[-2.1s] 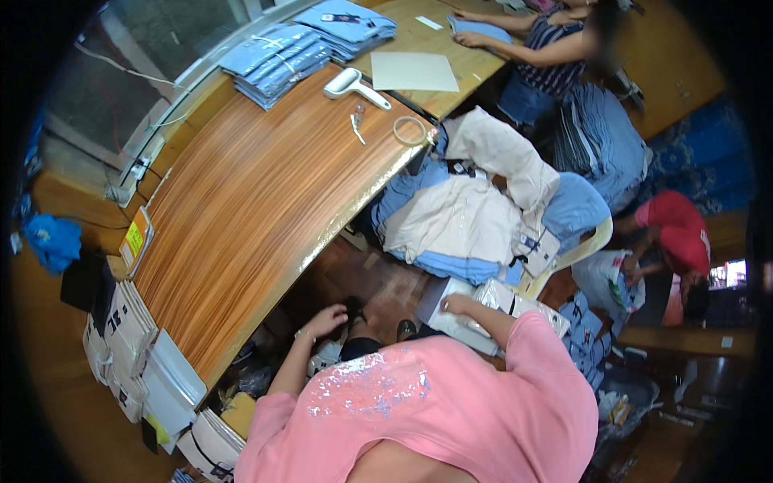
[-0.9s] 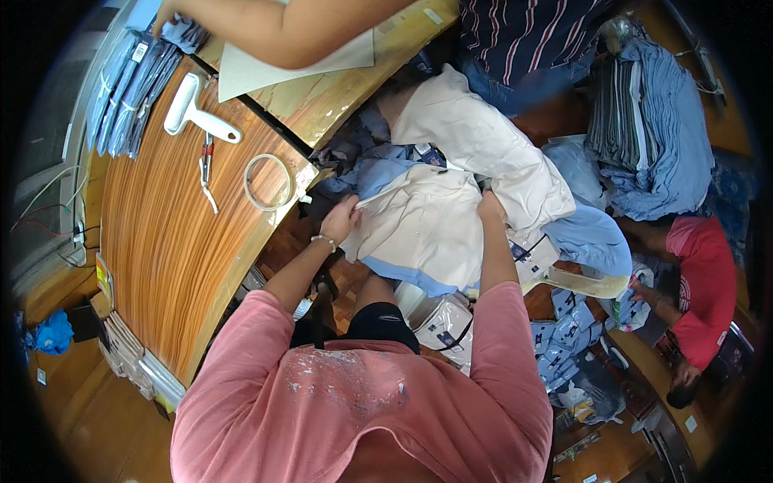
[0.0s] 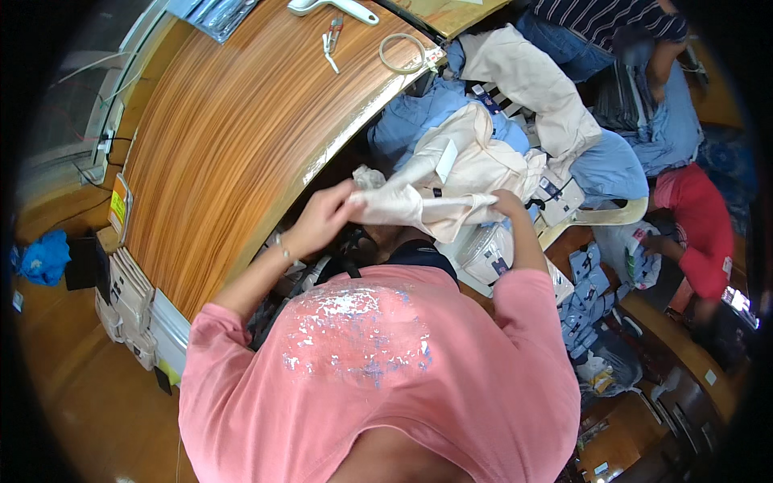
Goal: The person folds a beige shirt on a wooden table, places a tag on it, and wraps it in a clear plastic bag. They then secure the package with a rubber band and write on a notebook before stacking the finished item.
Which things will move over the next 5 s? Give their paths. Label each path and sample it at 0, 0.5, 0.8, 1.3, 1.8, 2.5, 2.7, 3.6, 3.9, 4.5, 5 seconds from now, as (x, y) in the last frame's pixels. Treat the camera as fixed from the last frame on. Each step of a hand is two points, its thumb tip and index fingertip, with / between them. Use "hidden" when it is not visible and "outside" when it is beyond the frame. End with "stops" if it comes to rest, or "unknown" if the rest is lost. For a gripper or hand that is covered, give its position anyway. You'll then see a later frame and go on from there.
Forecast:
beige shirt with hang tag: (447, 187) (633, 110) (417, 231) (231, 238) (55, 227) (198, 169) (198, 172) (209, 190) (216, 178) (219, 173) (219, 187)
left hand: (360, 201)/(358, 200) (502, 121)/(512, 111) (348, 239)/(345, 239) (98, 236)/(108, 215) (33, 234)/(32, 222) (203, 255)/(188, 257) (225, 228)/(207, 223) (190, 273)/(181, 269) (151, 224)/(150, 226) (151, 211)/(141, 209) (183, 245)/(169, 244)
right hand: (490, 208)/(489, 200) (655, 250)/(670, 260) (479, 265)/(481, 259) (621, 222)/(633, 221) (187, 237)/(113, 94) (264, 128)/(254, 108) (265, 130)/(253, 110) (289, 128)/(280, 100) (232, 94)/(223, 77) (209, 68)/(204, 53) (263, 79)/(256, 57)

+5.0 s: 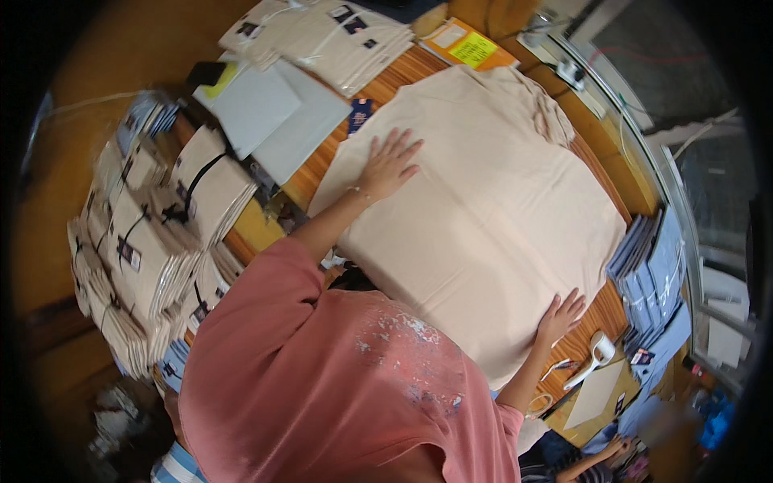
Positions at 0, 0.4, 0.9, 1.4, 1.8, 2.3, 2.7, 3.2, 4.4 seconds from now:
cardboard insert sheet: (254, 106) (254, 106) (256, 99) (222, 81) (391, 213) (522, 410) (496, 221) (490, 213) (398, 157)
left hand: (416, 167)/(420, 142) (282, 117)/(271, 101) (293, 112)/(290, 102) (213, 95)/(215, 90) (306, 144)/(320, 136) (467, 261)/(477, 259) (403, 125)/(408, 104) (379, 135)/(381, 112) (386, 193)/(393, 164)
right hand: (558, 296)/(578, 290) (554, 313)/(579, 314) (545, 312)/(564, 305) (517, 292)/(533, 278) (404, 255)/(484, 199) (478, 304)/(492, 277) (515, 288)/(514, 281) (529, 269)/(542, 256) (450, 210)/(462, 194)

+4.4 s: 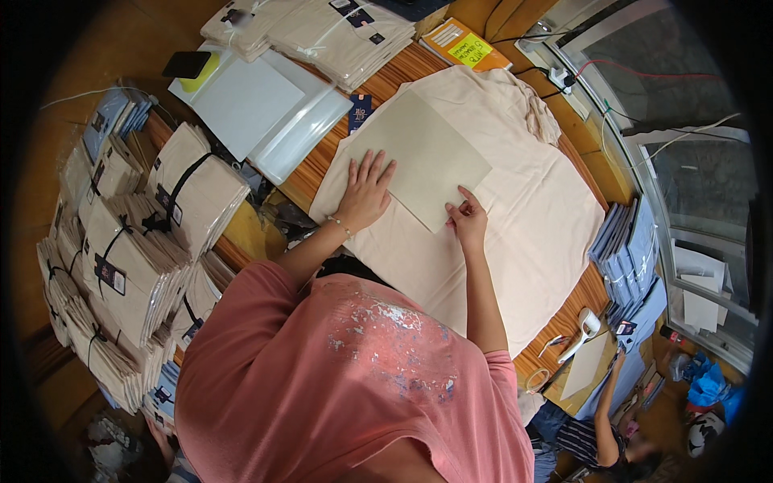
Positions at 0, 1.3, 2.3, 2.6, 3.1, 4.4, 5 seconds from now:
beige shirt with hang tag: (471, 217) (472, 229) (529, 217) (537, 219) (485, 233) (458, 202) (495, 236)
cardboard insert sheet: (417, 157) (457, 154) stops
left hand: (385, 191)/(393, 161) (328, 237)/(335, 233) (472, 173)/(477, 167) (479, 173)/(481, 167) (453, 210)/(459, 199) (384, 167)/(382, 154) (359, 185)/(370, 187)
right hand: (448, 205)/(458, 189) (480, 374)/(485, 368) (563, 296)/(566, 289) (558, 284)/(571, 285) (528, 314)/(550, 312) (567, 122)/(566, 119) (502, 321)/(503, 314)

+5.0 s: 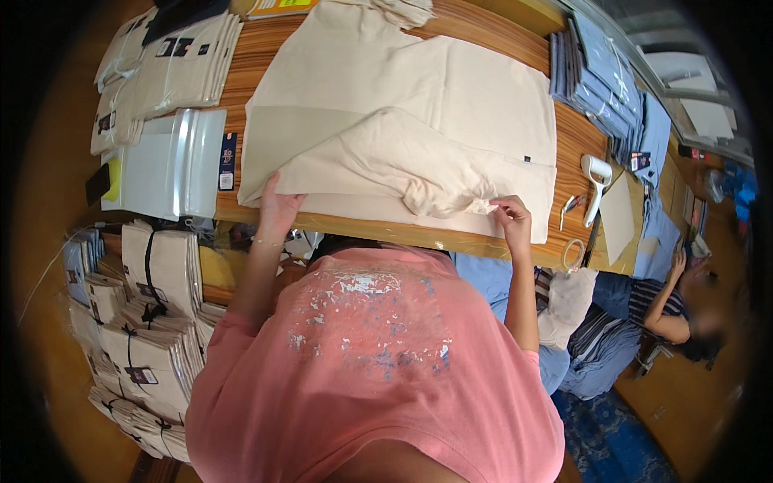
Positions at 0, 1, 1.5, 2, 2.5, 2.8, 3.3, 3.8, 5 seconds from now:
beige shirt with hang tag: (405, 133) (409, 134) (410, 166) (421, 174) (422, 176) (400, 173) (335, 165) (357, 181) (404, 172)
left hand: (276, 170)/(290, 164) (326, 31)/(311, 28) (265, 189)/(255, 175) (366, 209)/(364, 201) (360, 213)/(361, 201) (365, 214)/(371, 197) (351, 213)/(345, 192) (368, 186)/(354, 195) (469, 206)/(481, 172)
right hand: (496, 211)/(493, 204) (527, 81)/(528, 81) (551, 231)/(551, 222) (556, 210)/(555, 205) (523, 194)/(536, 174) (478, 215)/(479, 182) (292, 100)/(288, 93) (390, 278)/(392, 240) (532, 197)/(553, 194)

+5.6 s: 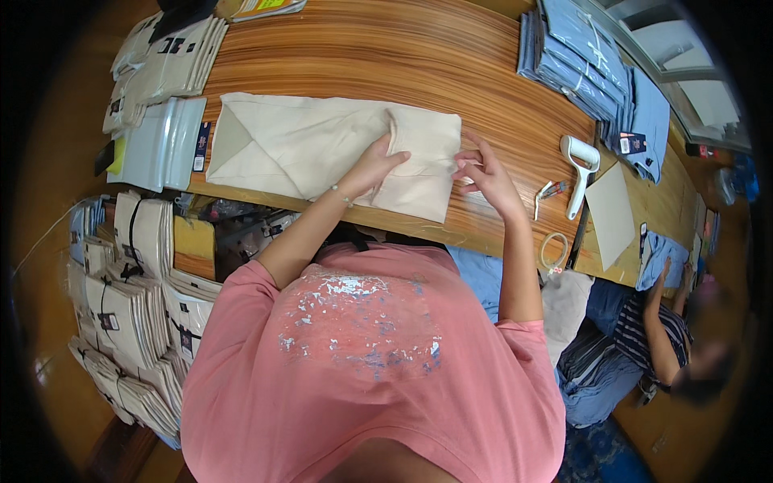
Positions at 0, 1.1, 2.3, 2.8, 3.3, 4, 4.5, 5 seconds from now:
beige shirt with hang tag: (336, 155) (323, 162) (325, 145) (325, 143) (324, 141) (318, 140) stops
left hand: (411, 151)/(410, 135) (327, 188)/(351, 179) (262, 144)/(262, 141) (250, 144)/(260, 144) (256, 135)/(264, 140) (303, 204)/(304, 213) (306, 205)/(307, 207) (315, 207)/(314, 208)
right hand: (458, 165)/(461, 141) (425, 158)/(399, 152) (322, 72)/(322, 77) (316, 73)/(317, 77) (316, 71)/(316, 74) (389, 130)/(391, 122) (386, 145)/(388, 147) (384, 130)/(390, 128)

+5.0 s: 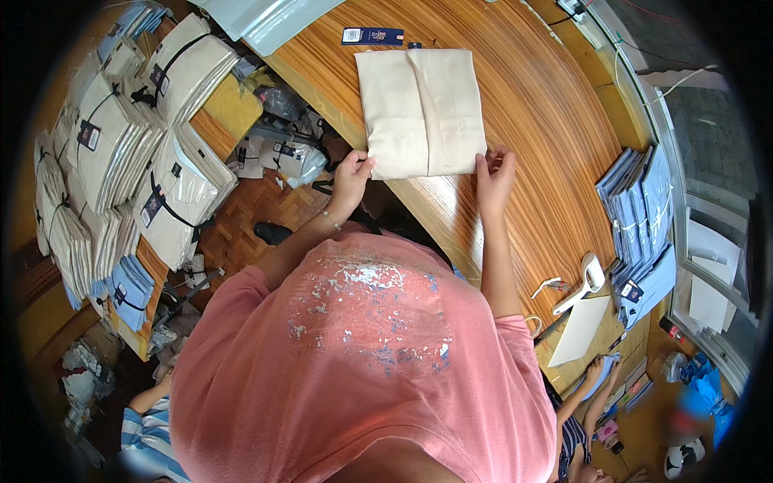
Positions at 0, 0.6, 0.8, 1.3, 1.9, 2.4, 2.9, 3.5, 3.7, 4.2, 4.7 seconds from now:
beige shirt with hang tag: (422, 114) (424, 109) (425, 107) (431, 111) (417, 114) (419, 112) (414, 113) (522, 104) (473, 136) (453, 155) (458, 155)
left hand: (372, 162)/(370, 162) (406, 153)/(453, 135) (410, 157)/(455, 135) (395, 94)/(408, 60) (406, 59)/(416, 54) (415, 59)/(415, 55) (357, 75)/(358, 76) (446, 70)/(468, 61) (389, 141)/(391, 145) (375, 150)/(371, 147) (433, 181)/(446, 188)
right hand: (485, 151)/(490, 154) (421, 185)/(427, 186) (417, 187)/(423, 190) (420, 177)/(422, 176) (436, 69)/(441, 57) (437, 69)/(441, 59) (465, 70)/(476, 74) (567, 178)/(577, 174) (475, 233)/(477, 222) (442, 222)/(449, 223) (486, 212)/(487, 208)

